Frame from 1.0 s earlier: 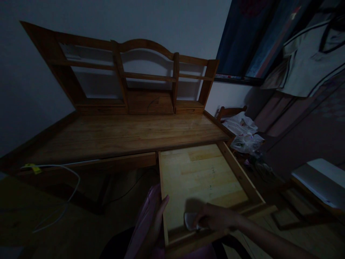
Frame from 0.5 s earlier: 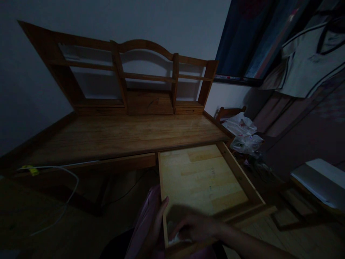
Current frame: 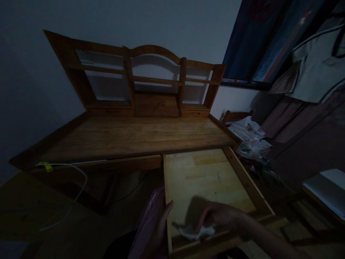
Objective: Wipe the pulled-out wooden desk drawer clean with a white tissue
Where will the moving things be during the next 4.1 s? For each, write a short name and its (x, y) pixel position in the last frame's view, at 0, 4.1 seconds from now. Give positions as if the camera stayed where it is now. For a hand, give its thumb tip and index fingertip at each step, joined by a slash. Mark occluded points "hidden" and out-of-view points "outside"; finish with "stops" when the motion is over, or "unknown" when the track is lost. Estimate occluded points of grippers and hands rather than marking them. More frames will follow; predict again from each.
white tissue: (195, 232) (216, 187)
right hand: (206, 226)/(197, 226) (219, 187)/(217, 188)

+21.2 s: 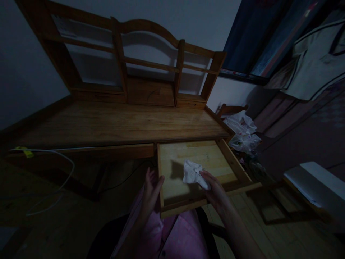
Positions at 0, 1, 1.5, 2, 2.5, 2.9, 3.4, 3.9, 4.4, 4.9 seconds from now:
white tissue: (194, 174) (183, 184) (176, 196) (182, 190) (183, 189) (185, 189) (186, 191) (183, 194) (179, 193) (179, 192)
right hand: (201, 174)/(198, 172) (196, 186)/(191, 181) (202, 224)/(191, 213) (202, 222)/(193, 210) (203, 218)/(195, 207) (206, 216)/(199, 203) (209, 204)/(207, 189) (209, 208)/(201, 195) (204, 205)/(198, 192) (199, 205)/(189, 190)

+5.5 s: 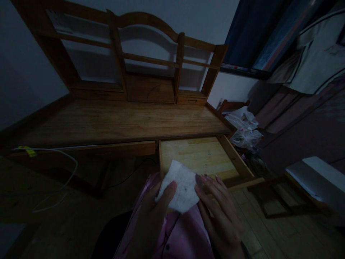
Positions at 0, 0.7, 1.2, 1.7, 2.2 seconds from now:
left hand: (178, 185)/(180, 186) (179, 187)/(183, 187) (182, 185)/(185, 183) (187, 187)/(186, 183) (181, 182)/(183, 175)
right hand: (203, 199)/(196, 188) (201, 206)/(192, 200) (201, 209)/(201, 207) (202, 205)/(200, 208) (203, 205)/(188, 192)

